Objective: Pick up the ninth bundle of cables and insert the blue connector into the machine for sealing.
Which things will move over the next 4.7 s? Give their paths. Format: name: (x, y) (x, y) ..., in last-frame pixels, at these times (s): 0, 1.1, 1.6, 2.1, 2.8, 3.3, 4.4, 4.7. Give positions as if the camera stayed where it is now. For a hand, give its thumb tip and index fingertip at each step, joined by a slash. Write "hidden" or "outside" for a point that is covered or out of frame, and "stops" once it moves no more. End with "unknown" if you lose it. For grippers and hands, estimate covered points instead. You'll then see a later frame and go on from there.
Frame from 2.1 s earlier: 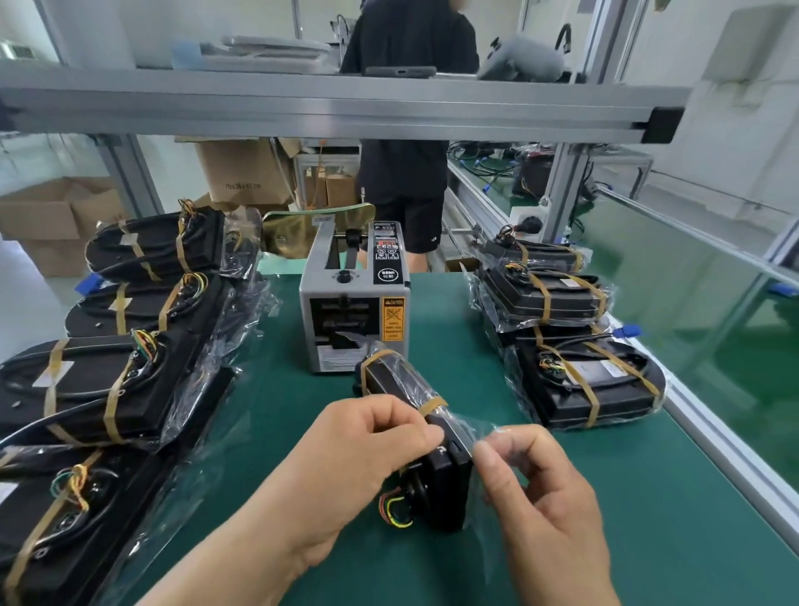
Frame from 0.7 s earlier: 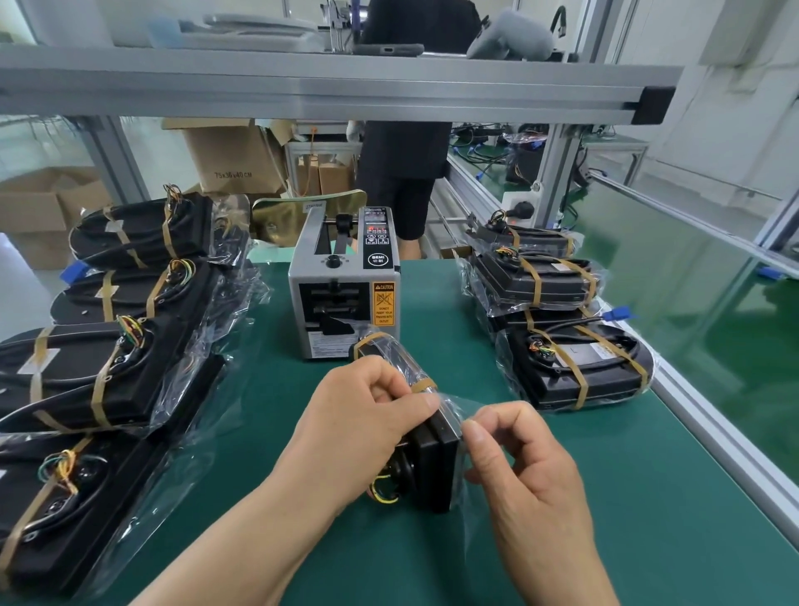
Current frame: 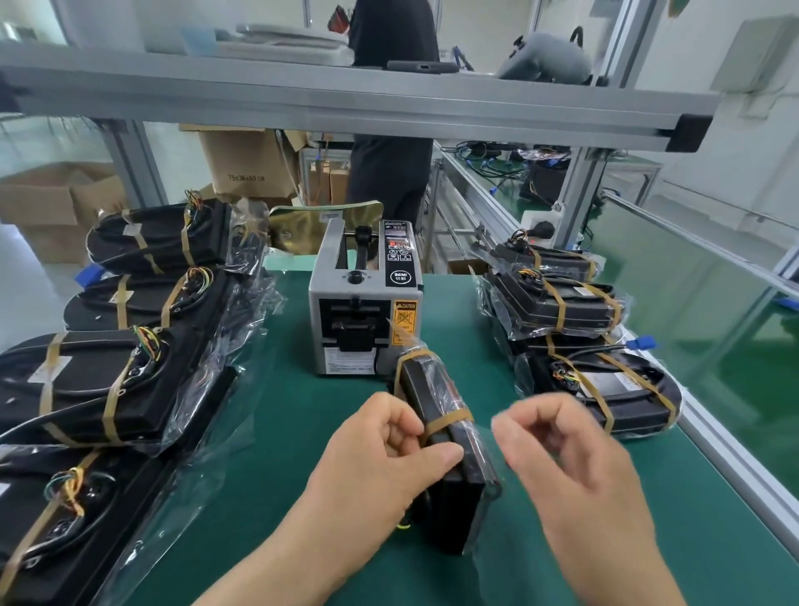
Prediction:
black banded lamp unit with cable and blue connector: (439, 450) (412, 424) (423, 429) (422, 434) (429, 434) stops
left hand: (462, 453)/(428, 435) (448, 462)/(417, 437) (443, 463)/(417, 453) (356, 322)/(358, 332) (381, 319)/(375, 326) (416, 357)/(408, 366) (433, 349)/(415, 354) (443, 373)/(419, 351)
right hand: (482, 436)/(496, 437) (392, 357)/(424, 360) (430, 354)/(447, 370) (430, 356)/(449, 376) (427, 353)/(447, 372) (419, 353)/(439, 373) (428, 354)/(444, 372) (428, 355)/(446, 374)

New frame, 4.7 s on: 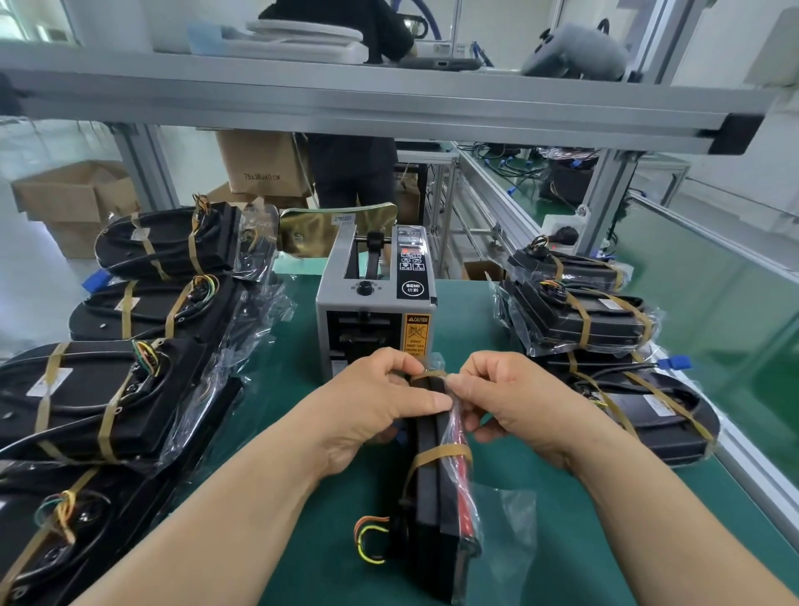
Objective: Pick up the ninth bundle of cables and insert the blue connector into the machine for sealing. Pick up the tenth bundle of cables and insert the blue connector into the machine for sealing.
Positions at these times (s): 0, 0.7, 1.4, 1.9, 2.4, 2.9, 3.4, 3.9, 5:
black banded lamp unit with cable and blue connector: (437, 477) (455, 482) (433, 492) (404, 494) (98, 230) (128, 280) (120, 283) (128, 286) (128, 286)
black banded lamp unit with cable and blue connector: (643, 415) (643, 415) (643, 415) (643, 415) (643, 415) (643, 415) (643, 415) (643, 415) (618, 420)
left hand: (456, 397)/(431, 370) (394, 388)/(383, 359) (403, 375)/(404, 410) (357, 446)/(352, 405) (45, 183)/(64, 179) (74, 267)/(89, 258) (53, 259)/(60, 243) (307, 319)/(324, 308) (575, 387)/(556, 384)
right hand: (441, 375)/(460, 397) (409, 387)/(436, 386) (481, 505)/(505, 379) unknown

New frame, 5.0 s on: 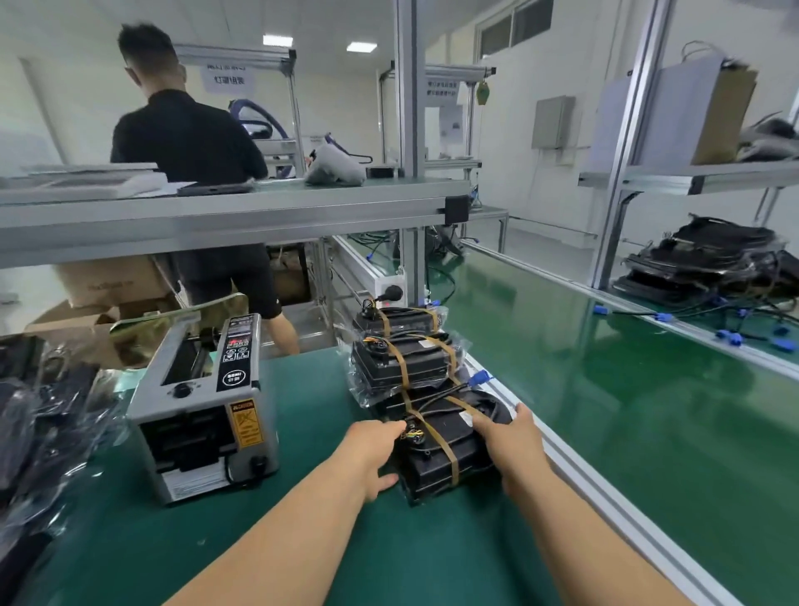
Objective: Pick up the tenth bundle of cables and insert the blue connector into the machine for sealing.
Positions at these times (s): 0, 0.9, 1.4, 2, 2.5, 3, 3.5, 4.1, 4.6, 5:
black banded lamp unit with cable and blue connector: (447, 440) (275, 535) (257, 546) (260, 549) (271, 539) (272, 538) (265, 537) (256, 541) (266, 535) (264, 542)
left hand: (404, 423)/(396, 424) (172, 512)/(145, 485) (181, 456)/(184, 461) (237, 483)/(269, 471) (214, 478)/(237, 412) (239, 465)/(249, 458) (241, 460)/(242, 453) (237, 464)/(212, 460) (243, 442)/(211, 454) (248, 442)/(223, 445)
right hand: (471, 413)/(509, 402) (262, 563)/(253, 473) (231, 591)/(230, 478) (241, 569)/(215, 478) (253, 567)/(229, 461) (260, 560)/(235, 459) (255, 556)/(232, 456) (247, 561)/(208, 465) (265, 559)/(227, 471) (251, 582)/(223, 486)

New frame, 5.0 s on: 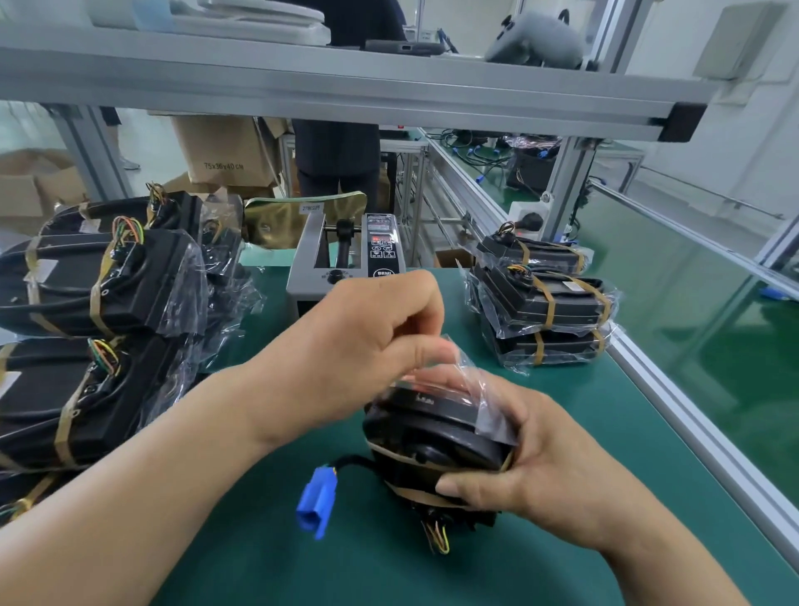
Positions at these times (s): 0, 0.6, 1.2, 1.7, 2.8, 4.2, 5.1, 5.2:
black banded lamp unit with cable and blue connector: (439, 450) (464, 420) (448, 419) (450, 423) (453, 424) (449, 425) (440, 440) (428, 445)
left hand: (451, 349)/(423, 345) (298, 331)/(310, 335) (340, 322)/(340, 332) (323, 312)/(316, 323) (444, 343)/(439, 354) (457, 353)/(421, 355) (434, 457)/(418, 363) (412, 460)/(410, 375)
right hand: (434, 485)/(410, 385) (434, 435)/(470, 344) (416, 450)/(447, 352) (418, 462)/(438, 360) (425, 454)/(441, 356) (421, 464)/(433, 362) (464, 468)/(472, 366) (482, 469)/(468, 376)

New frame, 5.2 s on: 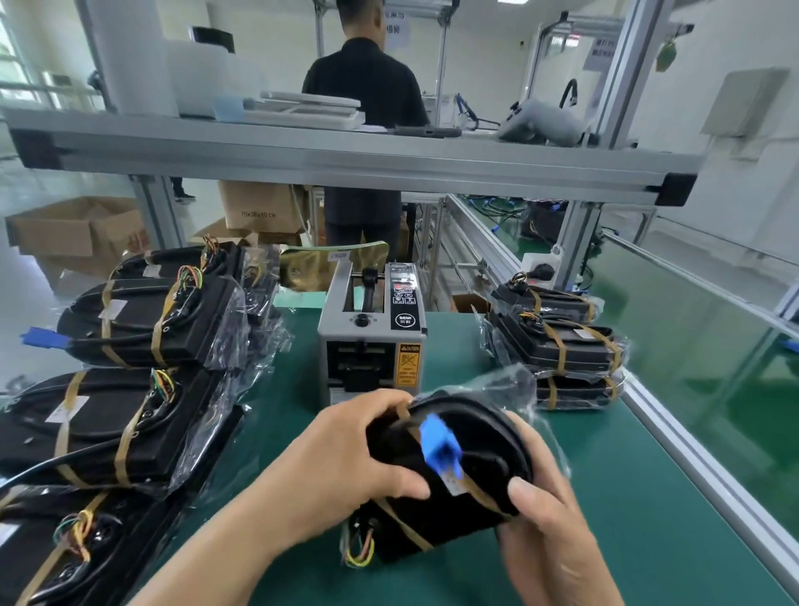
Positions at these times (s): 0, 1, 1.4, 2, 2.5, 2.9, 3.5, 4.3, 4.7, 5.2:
black banded lamp unit with cable and blue connector: (443, 477) (448, 487) (459, 472) (451, 473) (450, 469) (449, 477) (454, 474) (462, 474) (465, 469) (447, 479)
left hand: (429, 491)/(427, 411) (421, 507)/(452, 425) (365, 417)/(375, 379) (363, 359)/(362, 362) (448, 429)/(445, 442) (460, 450)/(451, 469) (465, 454)/(457, 461) (475, 430)/(447, 440) (461, 425)/(447, 439) (390, 374)/(417, 343)
right hand: (494, 501)/(481, 414) (469, 470)/(479, 459) (510, 449)/(512, 463) (492, 449)/(500, 466) (488, 446)/(494, 469) (490, 452)/(488, 471) (491, 452)/(491, 471) (503, 456)/(502, 475) (462, 456)/(492, 444) (463, 478)/(447, 433)

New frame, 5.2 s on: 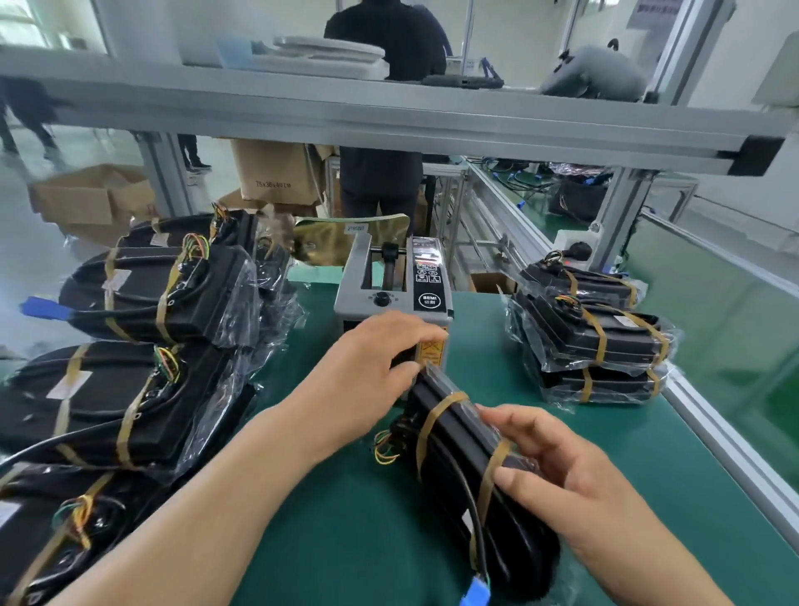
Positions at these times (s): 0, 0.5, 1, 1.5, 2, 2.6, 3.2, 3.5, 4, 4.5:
left hand: (413, 361)/(444, 328) (397, 363)/(414, 369) (402, 355)/(406, 363) (376, 343)/(378, 352) (380, 340)/(374, 349) (427, 370)/(422, 388) (426, 380)/(427, 389) (438, 381)/(433, 395) (447, 377)/(439, 388) (448, 380)/(433, 382)
right hand: (492, 480)/(476, 430) (483, 473)/(444, 421) (438, 463)/(428, 398) (456, 461)/(466, 399) (455, 460)/(467, 401) (447, 466)/(460, 404) (459, 367)/(471, 391) stops

